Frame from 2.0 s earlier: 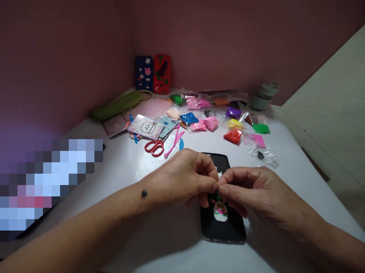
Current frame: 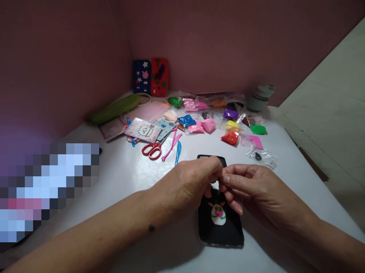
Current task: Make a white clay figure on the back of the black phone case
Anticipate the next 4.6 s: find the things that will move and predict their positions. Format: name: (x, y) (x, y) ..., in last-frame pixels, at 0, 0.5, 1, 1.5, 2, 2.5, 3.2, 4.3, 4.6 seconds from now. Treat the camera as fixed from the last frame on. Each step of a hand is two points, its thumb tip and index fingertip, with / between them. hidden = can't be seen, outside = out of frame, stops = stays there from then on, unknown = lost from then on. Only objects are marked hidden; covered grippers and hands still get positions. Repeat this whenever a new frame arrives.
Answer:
small black clay piece: hidden hidden hidden hidden hidden (218, 188) (216, 198) (221, 187) (221, 186)
left hand: (212, 181)/(218, 186) (211, 185)/(216, 187) (209, 181)/(216, 182) (211, 179)/(217, 182) (213, 179)/(220, 183) (217, 187)/(219, 188) (223, 201)/(217, 195) (224, 184)/(219, 181) (229, 185)/(220, 182)
right hand: (217, 177)/(219, 185) (216, 177)/(218, 187) (219, 176)/(222, 185) (217, 179)/(220, 184) (218, 182)/(221, 185) (216, 190)/(223, 194) (213, 199)/(219, 208) (220, 178)/(223, 185) (219, 175)/(220, 186)

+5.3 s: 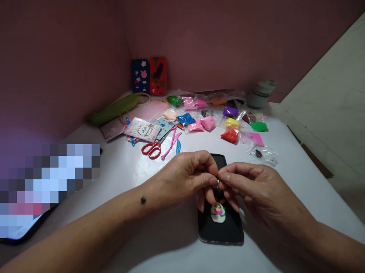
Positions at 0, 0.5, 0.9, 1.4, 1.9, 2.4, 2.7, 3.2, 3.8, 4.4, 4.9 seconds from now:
black phone case: (219, 199) (219, 199) (219, 199) (219, 199) (219, 199) (219, 199) (219, 199) (200, 193) (201, 202) (210, 208) (214, 205)
small black clay piece: (218, 181) (216, 179) (217, 180) (215, 179) hidden hidden hidden (192, 171) (197, 178) hidden hidden
left hand: (218, 180)/(217, 180) (217, 177)/(216, 177) (225, 180)/(216, 176) (221, 177)/(214, 173) (201, 180)/(198, 173) (199, 186)/(194, 179) (194, 182)/(190, 176) (193, 171)/(189, 166) (196, 178)/(201, 178) (206, 182)/(212, 194) (206, 180)/(213, 191)
right hand: (218, 172)/(218, 184) (218, 169)/(218, 183) (217, 170)/(218, 183) (230, 161)/(227, 164) (248, 179)/(243, 174) (239, 187)/(233, 179) (219, 187)/(216, 175) (220, 169)/(208, 174) (215, 176)/(207, 167) (218, 176)/(207, 173) (217, 172)/(209, 172)

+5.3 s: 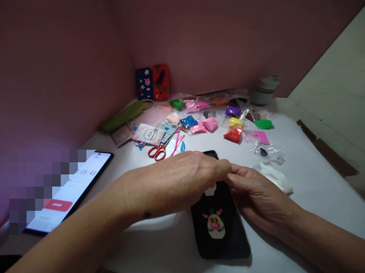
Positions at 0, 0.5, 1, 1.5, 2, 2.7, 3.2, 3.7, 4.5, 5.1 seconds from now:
black phone case: (217, 203) (217, 205) (217, 204) (217, 204) (216, 203) (214, 200) (220, 202) (217, 200) (211, 196) (211, 196)
left hand: (205, 179)/(216, 192) (210, 178)/(216, 191) (207, 177)/(211, 189) (205, 175)/(211, 185) (198, 166)/(199, 175) (197, 145)/(194, 159) (204, 147)/(203, 162) (203, 147)/(203, 160) (197, 148)/(200, 157) (196, 148)/(198, 156)
right hand: (218, 174)/(208, 166) (219, 173)/(210, 166) (218, 172)/(209, 165) (218, 173)/(208, 165) (217, 174)/(211, 172) (219, 172)/(212, 165) (224, 172)/(221, 164) unknown

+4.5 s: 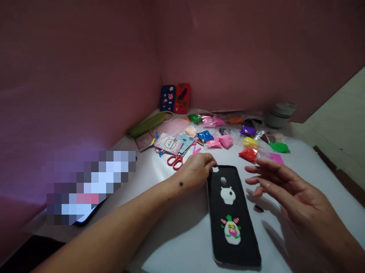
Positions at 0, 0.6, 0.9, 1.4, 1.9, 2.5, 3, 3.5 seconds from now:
left hand: (216, 163)/(217, 171) (214, 162)/(215, 170) (213, 163)/(216, 170) (211, 167)/(215, 170) (237, 184)/(241, 183) (253, 199)/(256, 205) (251, 199)/(254, 205) (250, 199)/(254, 207)
right hand: (257, 178)/(255, 161) (260, 204)/(258, 205) (258, 205)/(259, 211) (262, 205)/(263, 214) (260, 205)/(263, 208) (256, 204)/(259, 208) (254, 203)/(259, 213) (254, 204)/(259, 211)

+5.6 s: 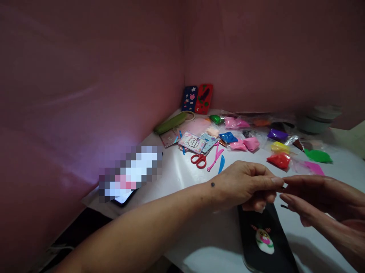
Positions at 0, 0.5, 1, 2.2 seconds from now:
left hand: (290, 182)/(279, 193) (286, 174)/(284, 195) (279, 172)/(273, 187) (260, 154)/(256, 166)

